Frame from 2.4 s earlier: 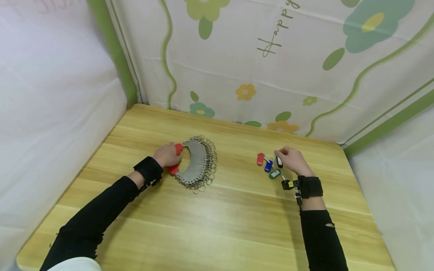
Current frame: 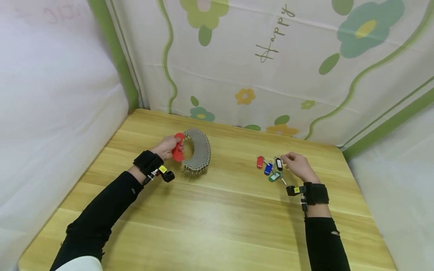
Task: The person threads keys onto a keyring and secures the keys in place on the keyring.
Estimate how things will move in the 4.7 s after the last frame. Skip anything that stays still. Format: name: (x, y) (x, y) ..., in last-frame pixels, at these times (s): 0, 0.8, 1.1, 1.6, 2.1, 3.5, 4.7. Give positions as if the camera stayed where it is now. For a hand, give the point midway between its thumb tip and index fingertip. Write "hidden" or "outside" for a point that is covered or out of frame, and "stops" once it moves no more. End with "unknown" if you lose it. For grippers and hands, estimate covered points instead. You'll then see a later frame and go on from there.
metal key organizer with red handle: (194, 151) (203, 161) (198, 162) (194, 161) stops
key with red tag: (260, 162) (260, 162) (260, 162) (260, 162) (260, 162) (258, 162) (242, 155)
left hand: (179, 138) (189, 148) (183, 149) (177, 150) (187, 144) (212, 150) (212, 147)
right hand: (283, 158) (283, 159) (282, 160) (282, 161) (269, 159) (257, 157) (242, 149)

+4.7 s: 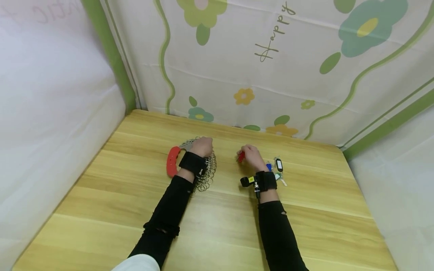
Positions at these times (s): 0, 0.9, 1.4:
key with red tag: (241, 156) (228, 151) (221, 148)
right hand: (242, 150) (224, 147) (217, 148)

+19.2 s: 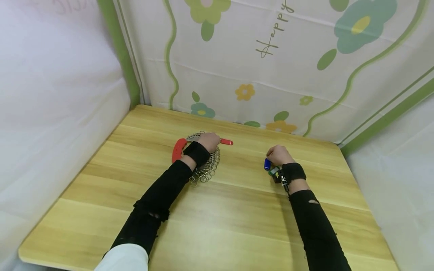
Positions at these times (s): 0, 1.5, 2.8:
key with blue tag: (267, 163) (242, 151) (228, 147)
right hand: (267, 157) (240, 144) (221, 139)

